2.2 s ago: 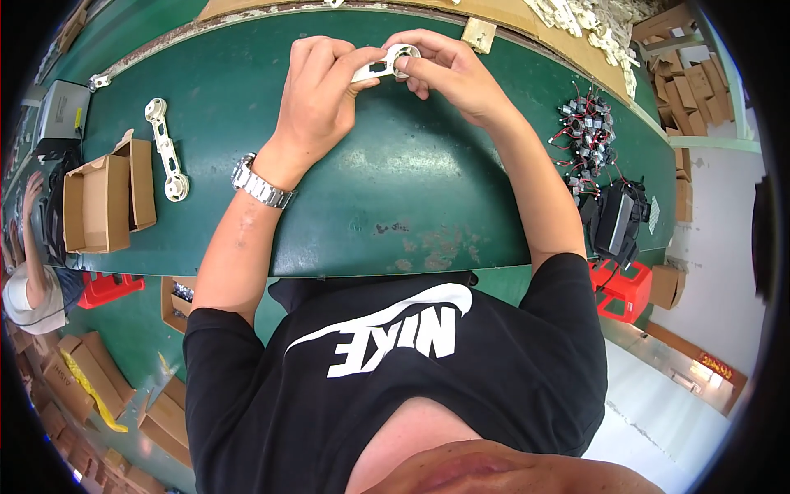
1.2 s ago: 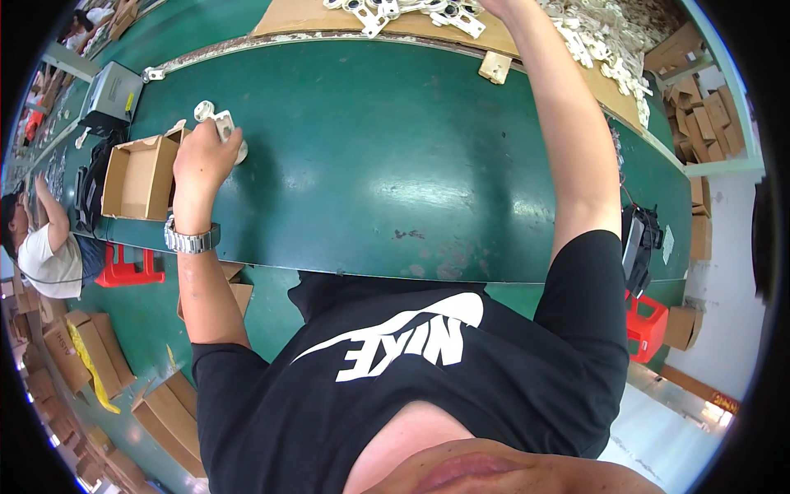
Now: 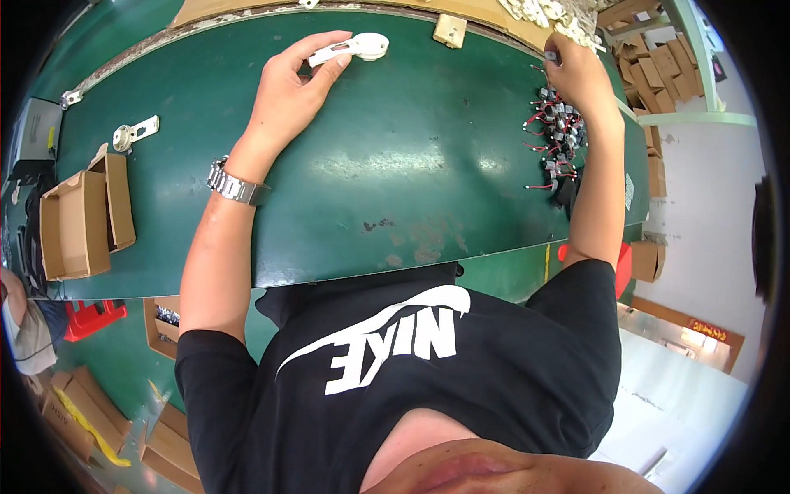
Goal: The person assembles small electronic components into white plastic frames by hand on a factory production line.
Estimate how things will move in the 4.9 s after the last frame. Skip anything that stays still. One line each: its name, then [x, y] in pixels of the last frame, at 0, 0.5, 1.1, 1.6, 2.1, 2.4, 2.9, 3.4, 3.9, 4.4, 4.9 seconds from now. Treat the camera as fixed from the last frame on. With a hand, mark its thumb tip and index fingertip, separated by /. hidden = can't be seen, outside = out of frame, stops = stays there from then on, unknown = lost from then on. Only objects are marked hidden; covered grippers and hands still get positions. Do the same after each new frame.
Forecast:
white plastic frame with ring end: [351, 49] outside outside outside [266, 3] [245, 36] [250, 24] [174, 50] [274, 33] [334, 35] [345, 33]
small motor with red wire: [551, 57] [498, 103] [407, 188] [407, 188] [407, 188] [407, 188] [407, 188] [407, 188] [404, 120] [377, 36] [386, 41]
left hand: [347, 55]/[350, 39] [161, 28]/outside [150, 46]/[203, 2] [150, 56]/[214, 2] [144, 51]/outside [233, 26]/[244, 28] [263, 24]/[272, 27] [217, 20]/[205, 6] [271, 33]/[269, 16] [308, 57]/[309, 35] [305, 56]/[304, 36]
right hand: [548, 60]/[550, 49] [292, 86]/[284, 53] [302, 72]/[302, 44] [307, 67]/[309, 50] [311, 64]/[309, 53] outside unknown

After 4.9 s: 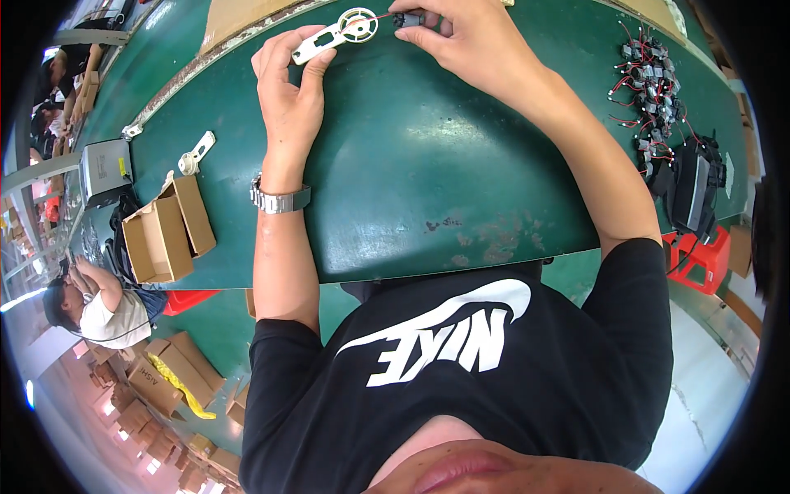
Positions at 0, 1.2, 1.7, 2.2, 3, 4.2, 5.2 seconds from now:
white plastic frame with ring end: [336, 36] [364, 53] [366, 50] [366, 48] [368, 51] [380, 49] hidden
white plastic frame with ring end: [196, 153] [196, 153] [196, 153] [196, 153] [196, 153] [196, 153] [212, 122]
small motor with red wire: [409, 20] [388, 44] [386, 40] [390, 41] [399, 40] [403, 43] hidden
left hand: [333, 53]/[324, 34] [356, 63]/[357, 41] [358, 62]/[353, 40] [359, 60]/[352, 38] [362, 61]/[357, 38] [367, 61]/[362, 38] [200, 137]/[199, 131]
right hand: [409, 29]/[403, 9] [403, 47]/[400, 36] [401, 43]/[386, 25] [395, 51]/[387, 27] [402, 51]/[404, 31] [397, 41]/[386, 44] outside

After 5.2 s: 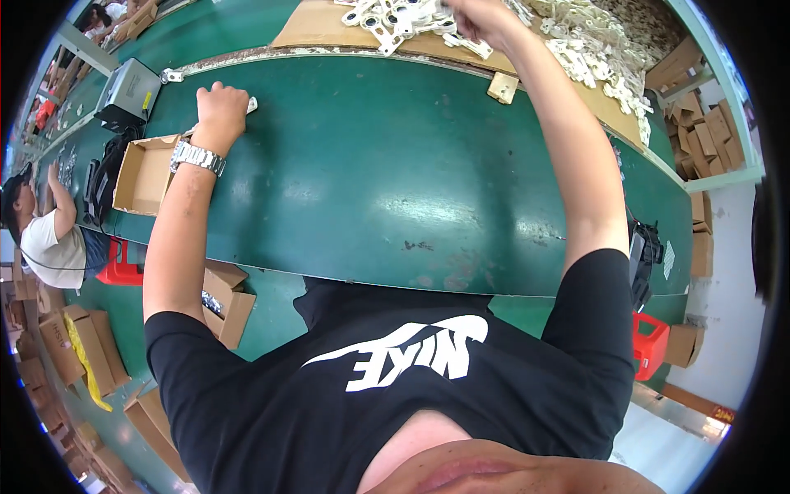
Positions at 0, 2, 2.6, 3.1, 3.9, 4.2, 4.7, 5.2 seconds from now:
white plastic frame with ring end: [248, 106] [378, 95] [375, 91] [378, 92] [376, 93] [379, 95] stops
small motor with red wire: hidden hidden [421, 82] [403, 95] [407, 99] stops
left hand: [232, 113]/[232, 108] [374, 106]/[369, 83] [368, 102]/[363, 80] [373, 103]/[366, 81] [378, 105]/[370, 82] [381, 107]/[373, 85] stops
right hand: outside/[443, 11] [591, 163]/[592, 147] [417, 93]/[421, 74] [403, 106]/[408, 86] [406, 112]/[408, 93] [406, 114]/[406, 95] [411, 112]/[417, 98] [409, 111]/[412, 96]

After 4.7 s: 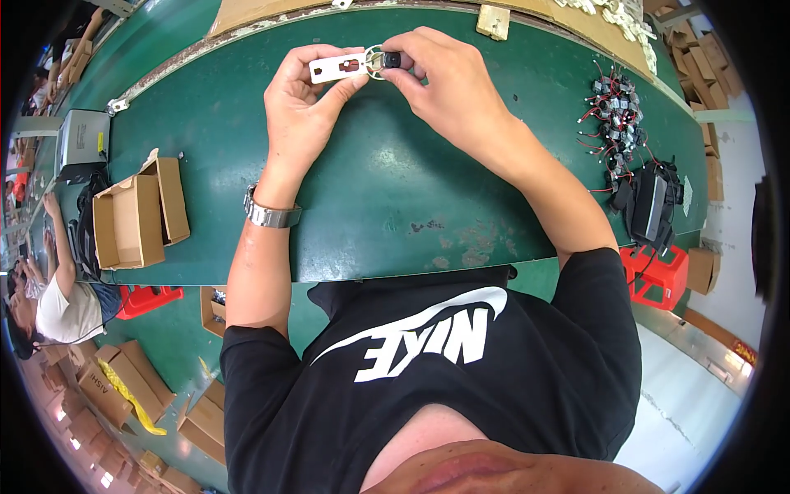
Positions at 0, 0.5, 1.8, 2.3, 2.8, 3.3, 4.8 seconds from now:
small motor with red wire: [389, 59] [384, 60] [377, 67] [379, 64] [380, 58] [371, 60] [386, 53]
left hand: [360, 78]/[343, 53] [358, 75]/[340, 52] [332, 71]/[339, 54] [307, 65]/[340, 37] [333, 62]/[330, 40] [328, 63]/[336, 47] [352, 79]/[351, 48]
right hand: [389, 71]/[393, 53] [386, 72]/[387, 52] [377, 81]/[379, 60] [375, 76]/[377, 52] [372, 73]/[376, 48] [370, 74]/[367, 47] [392, 67]/[381, 39]

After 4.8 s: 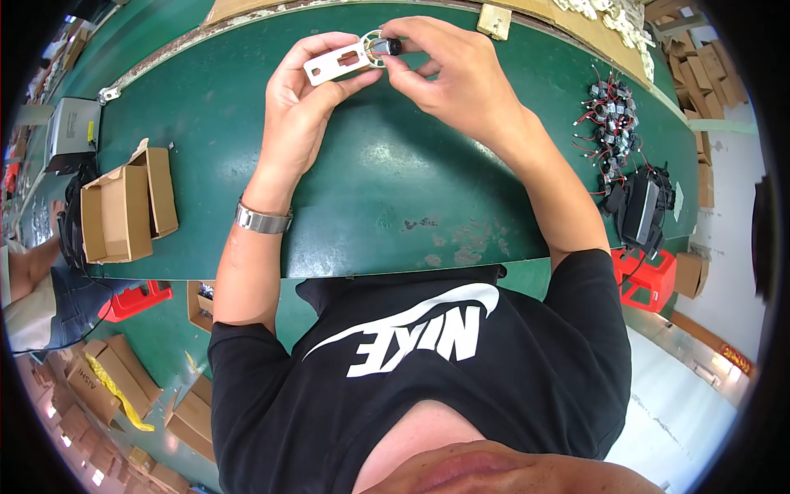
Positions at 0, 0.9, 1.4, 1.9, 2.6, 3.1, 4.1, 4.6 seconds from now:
white plastic frame with ring end: [347, 59] [346, 58] [357, 62] [359, 65] [358, 34] hidden hidden hidden
left hand: [350, 72]/[351, 41] [352, 65]/[353, 39] [357, 70]/[358, 43] [360, 70]/[363, 49] [337, 54]/[316, 31] [323, 63]/[318, 42] [320, 69]/[323, 56] [444, 41]/[457, 32]
right hand: [392, 61]/[383, 32] [384, 54]/[379, 40] [383, 64]/[365, 41] [375, 58]/[363, 52] [389, 44]/[377, 23] outside [492, 78]/[489, 56] [566, 95]/[571, 88]

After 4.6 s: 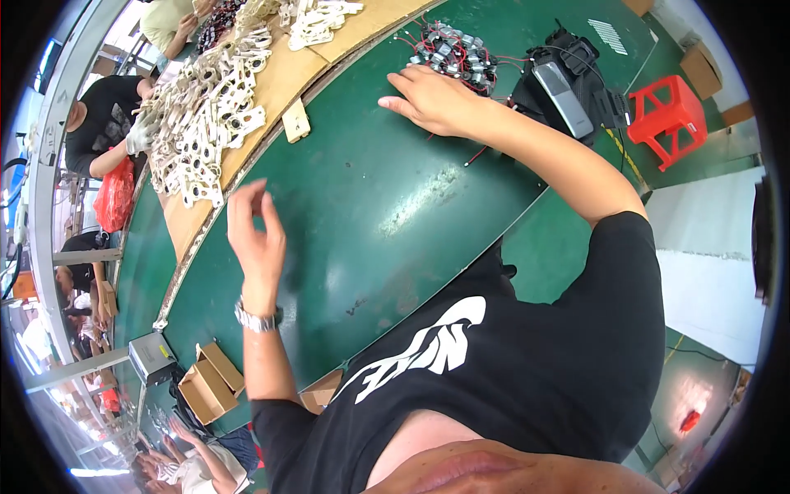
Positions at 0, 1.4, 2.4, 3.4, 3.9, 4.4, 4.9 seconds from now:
bunch of white plastic frames: [317, 21] [327, 28] [302, 191] [241, 241] [242, 237] [240, 254] [238, 258]
left hand: [264, 196]/[262, 184] outside [261, 164]/[263, 151] [343, 273]/[333, 266] [282, 281]/[271, 277] [294, 290]/[274, 274] [329, 276]/[317, 255]
right hand: [384, 104]/[394, 84] outside [285, 183]/[298, 146] [304, 127]/[312, 86] [310, 179]/[316, 141] [274, 144]/[284, 116] [269, 173]/[261, 158]

